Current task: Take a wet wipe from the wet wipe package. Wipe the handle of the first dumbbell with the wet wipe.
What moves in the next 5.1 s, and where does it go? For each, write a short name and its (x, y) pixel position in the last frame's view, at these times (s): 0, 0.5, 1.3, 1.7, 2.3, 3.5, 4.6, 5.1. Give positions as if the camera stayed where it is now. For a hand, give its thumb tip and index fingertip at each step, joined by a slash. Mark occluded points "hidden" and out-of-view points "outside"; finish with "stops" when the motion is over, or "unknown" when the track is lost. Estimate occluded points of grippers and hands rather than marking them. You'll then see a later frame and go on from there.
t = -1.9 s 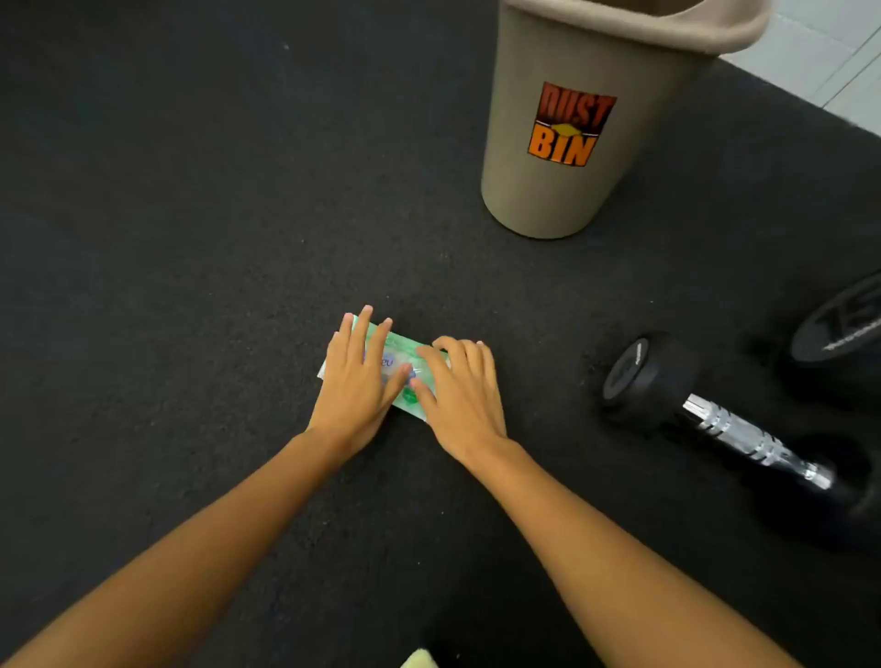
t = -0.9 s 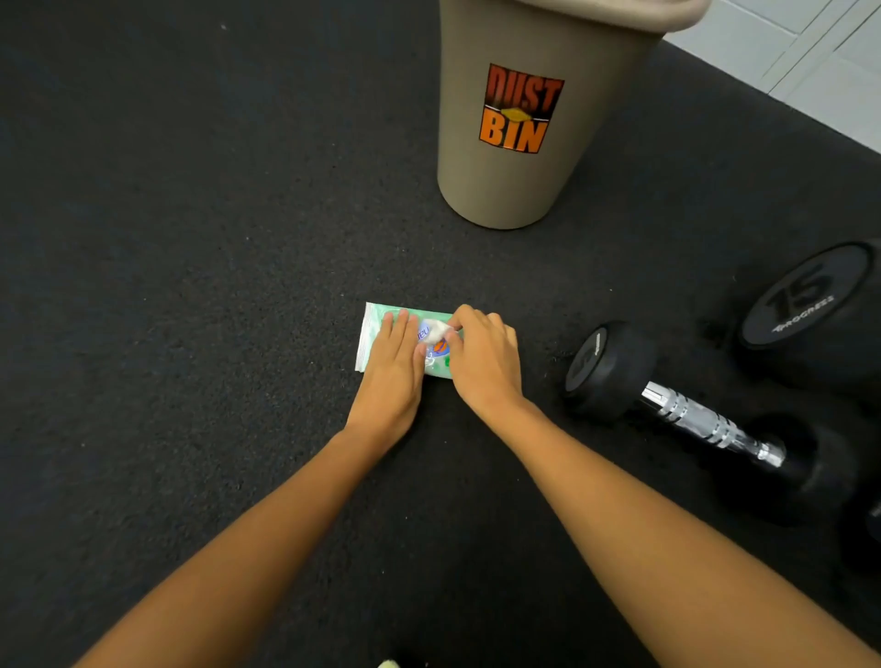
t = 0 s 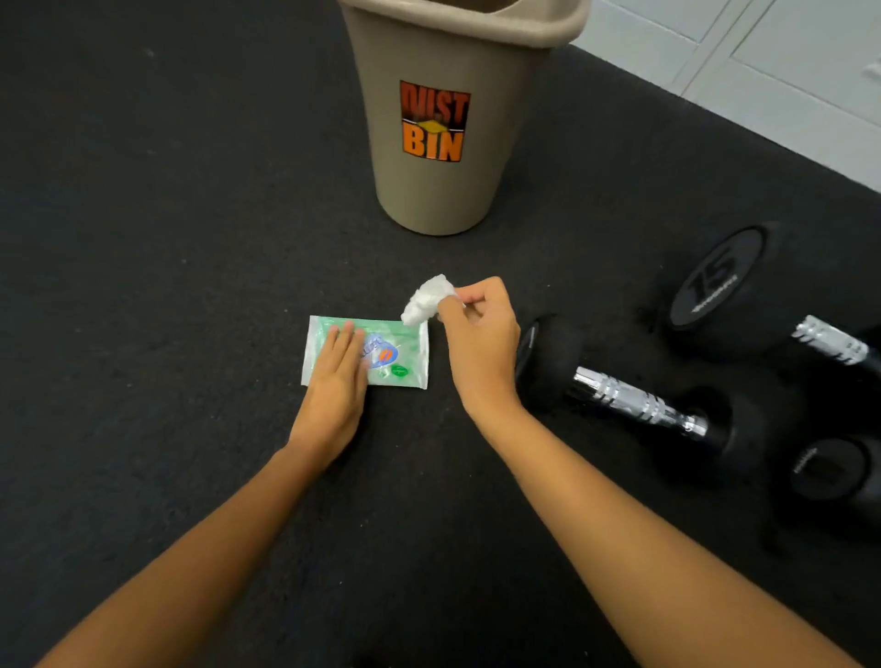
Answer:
white wet wipe: (427, 299) (626, 355) (577, 379) (581, 375) (572, 373) (575, 374) (575, 379) (572, 380)
left hand: (365, 359)/(357, 324) (484, 323)/(485, 285) (581, 327)/(583, 312) (576, 332)/(579, 319) (582, 334)/(577, 322) stops
right hand: (447, 300)/(453, 305) (652, 343)/(643, 331) (571, 391)/(584, 347) (573, 390)/(579, 364) (585, 370)/(571, 354) (586, 368)/(582, 348) (580, 394)/(580, 362) (580, 396)/(581, 382)

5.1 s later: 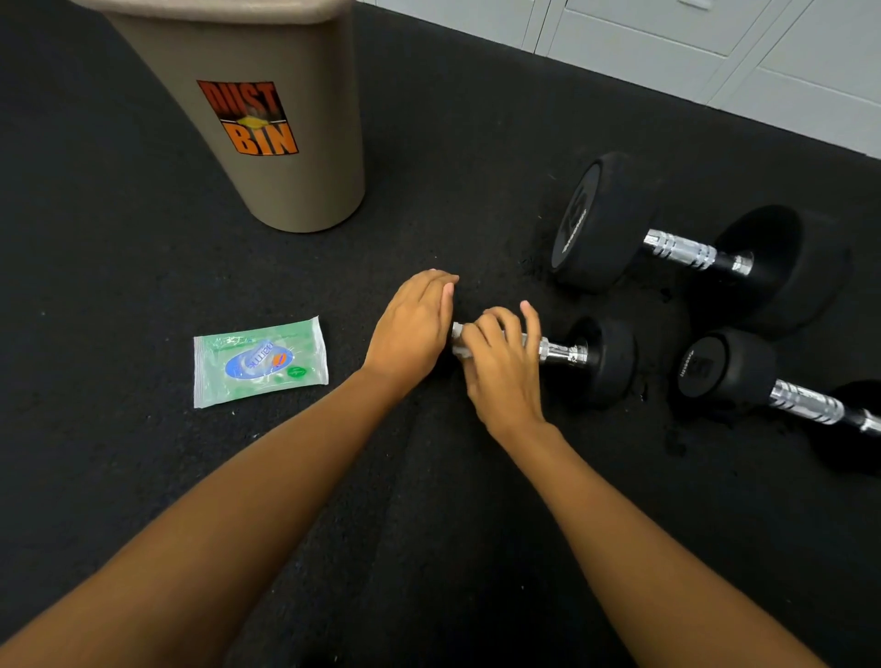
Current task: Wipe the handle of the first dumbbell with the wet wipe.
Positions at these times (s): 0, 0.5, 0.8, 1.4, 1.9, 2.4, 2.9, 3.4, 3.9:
white wet wipe: (460, 340) (479, 327) (473, 329) (481, 324) (479, 335) (473, 346) (474, 331) (491, 324) (492, 325)
right hand: (472, 354)/(467, 340) (484, 312)/(479, 307) (479, 314)/(471, 310) (486, 306)/(480, 315) (479, 331)/(472, 314) (483, 352)/(470, 330) (485, 332)/(485, 306) (502, 314)/(491, 308) (498, 313)/(486, 309)

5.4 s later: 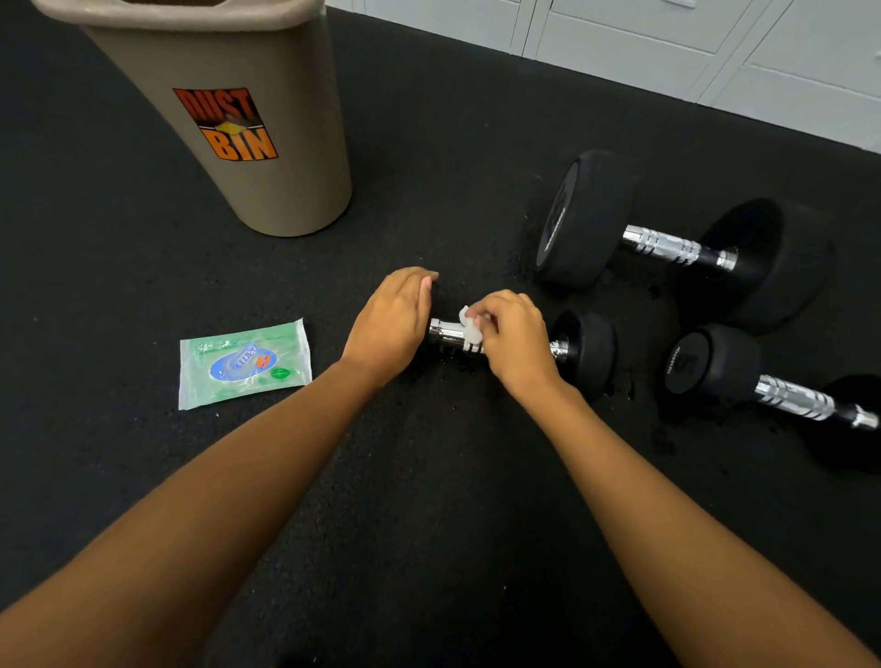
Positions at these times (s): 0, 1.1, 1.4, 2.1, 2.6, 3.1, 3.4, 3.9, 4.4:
white wet wipe: (471, 328) (486, 340) (492, 342) (499, 332) (503, 333) (508, 329) (508, 333) (510, 340) (520, 341)
left hand: (424, 280)/(432, 274) (467, 360)/(481, 327) (488, 343)/(497, 321) (497, 321)/(501, 316) (501, 324)/(506, 318) (503, 318)/(504, 322) (507, 325)/(507, 326) (512, 333)/(515, 320) (518, 344)/(516, 336)
right hand: (484, 312)/(469, 311) (573, 308)/(558, 292) (582, 304)/(569, 311) stops

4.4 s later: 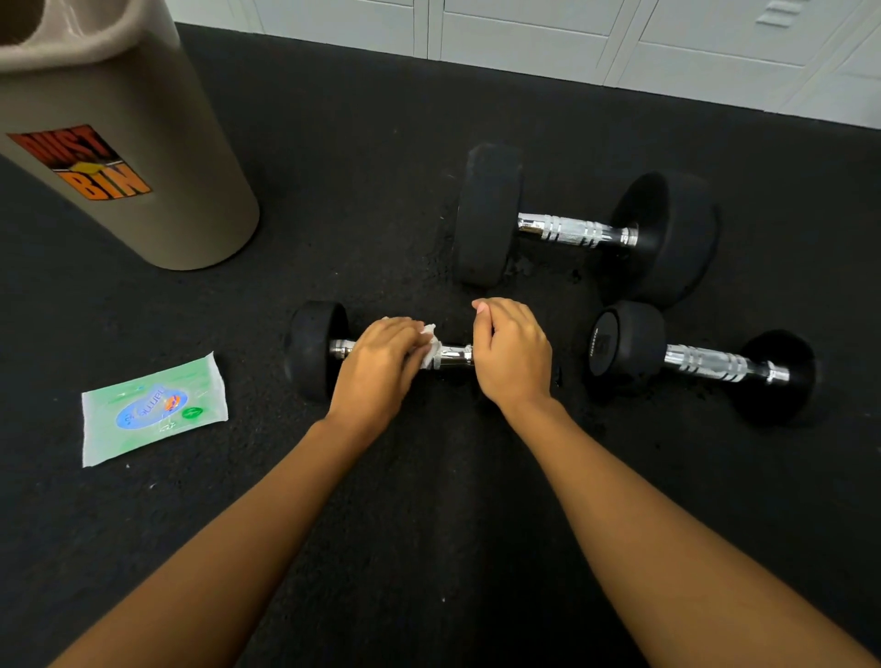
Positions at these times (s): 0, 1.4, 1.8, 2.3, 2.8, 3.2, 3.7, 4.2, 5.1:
white wet wipe: (429, 346) (444, 357) (443, 352) (439, 344) (453, 339) (462, 345) (459, 354) (453, 359) (469, 353)
left hand: (426, 350)/(426, 341) (434, 372)/(447, 349) (433, 355)/(447, 339) (433, 336)/(443, 328) (443, 327)/(459, 325) (456, 336)/(464, 325) (457, 362)/(461, 346) (451, 363)/(453, 359) (470, 358)/(475, 345)
right hand: (485, 306)/(476, 308) (486, 307)/(475, 307) (486, 309)/(475, 308) (485, 309)/(475, 309) (486, 308)/(475, 309) (487, 306)/(473, 309) (487, 306)/(475, 306) (502, 303)/(475, 303) (503, 304)/(475, 302)

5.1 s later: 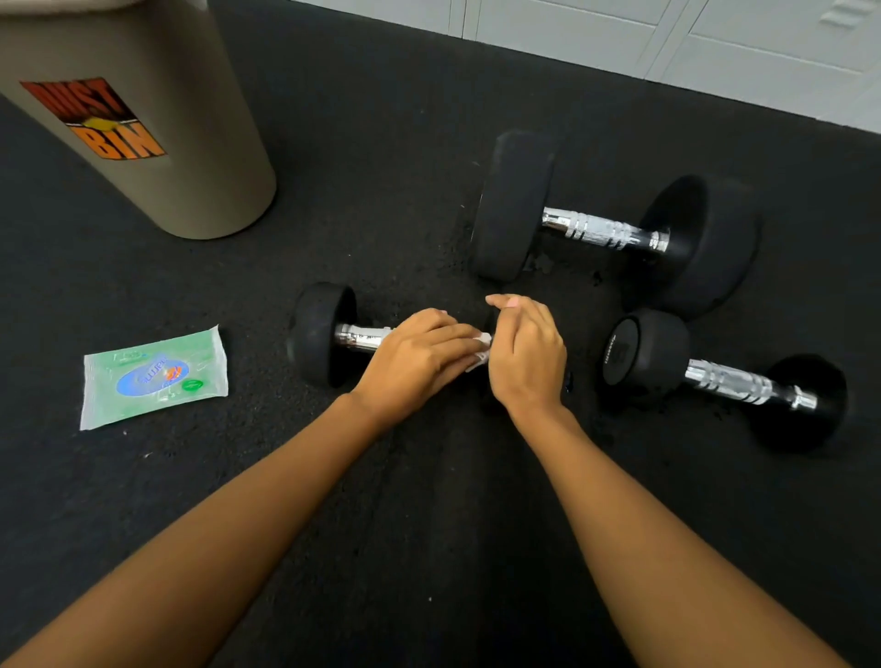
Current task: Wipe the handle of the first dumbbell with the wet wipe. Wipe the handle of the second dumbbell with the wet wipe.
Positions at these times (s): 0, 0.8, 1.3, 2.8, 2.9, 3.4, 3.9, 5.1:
white wet wipe: (479, 350) (472, 349) (472, 358) (537, 227) (560, 203) (586, 203) (551, 207) (544, 207)
left hand: (479, 355)/(485, 342) (472, 345)/(480, 335) (474, 363)/(479, 353) (539, 230)/(537, 207) (558, 210)/(558, 184) (546, 138)/(551, 111) (553, 140)/(550, 131) (549, 143)/(548, 133)
right hand: (519, 301)/(490, 297) (517, 304)/(490, 299) (514, 302)/(489, 300) (537, 199)/(520, 220) (560, 183)/(544, 195) (586, 198)/(593, 188) (559, 201)/(557, 197) (548, 189)/(543, 202)

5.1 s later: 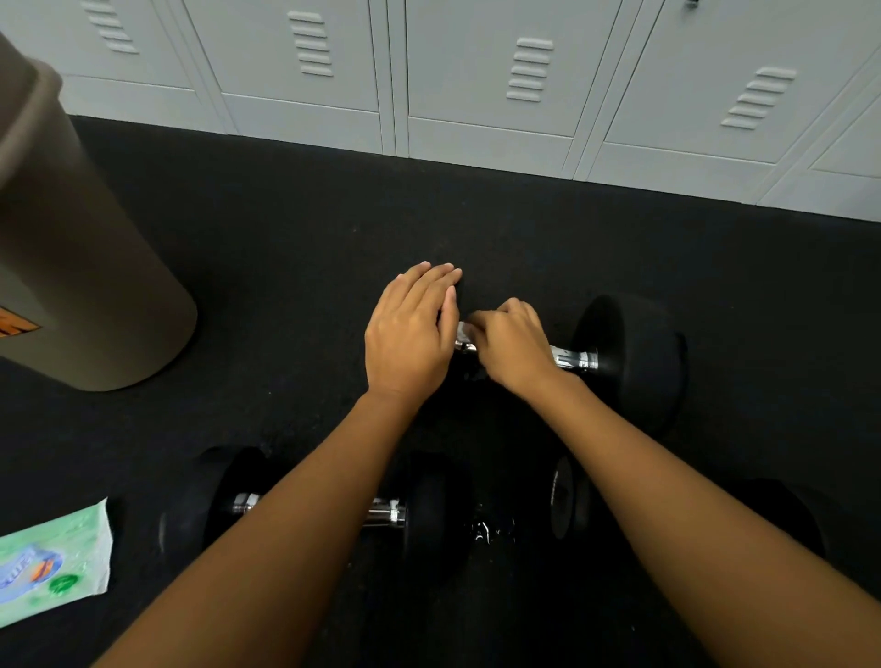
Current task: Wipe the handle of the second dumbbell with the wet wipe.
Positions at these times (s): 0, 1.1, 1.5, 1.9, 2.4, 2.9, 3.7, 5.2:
white wet wipe: (465, 335) (477, 339) (478, 347) (465, 354) (490, 334) (494, 333) (502, 348) (461, 338)
right hand: (465, 318)/(465, 327) (475, 327)/(475, 323) (486, 346)/(486, 341) (483, 355)/(475, 347) (492, 326)/(493, 330) (498, 317)/(494, 328) (507, 350)/(507, 347) (477, 345)/(472, 347)

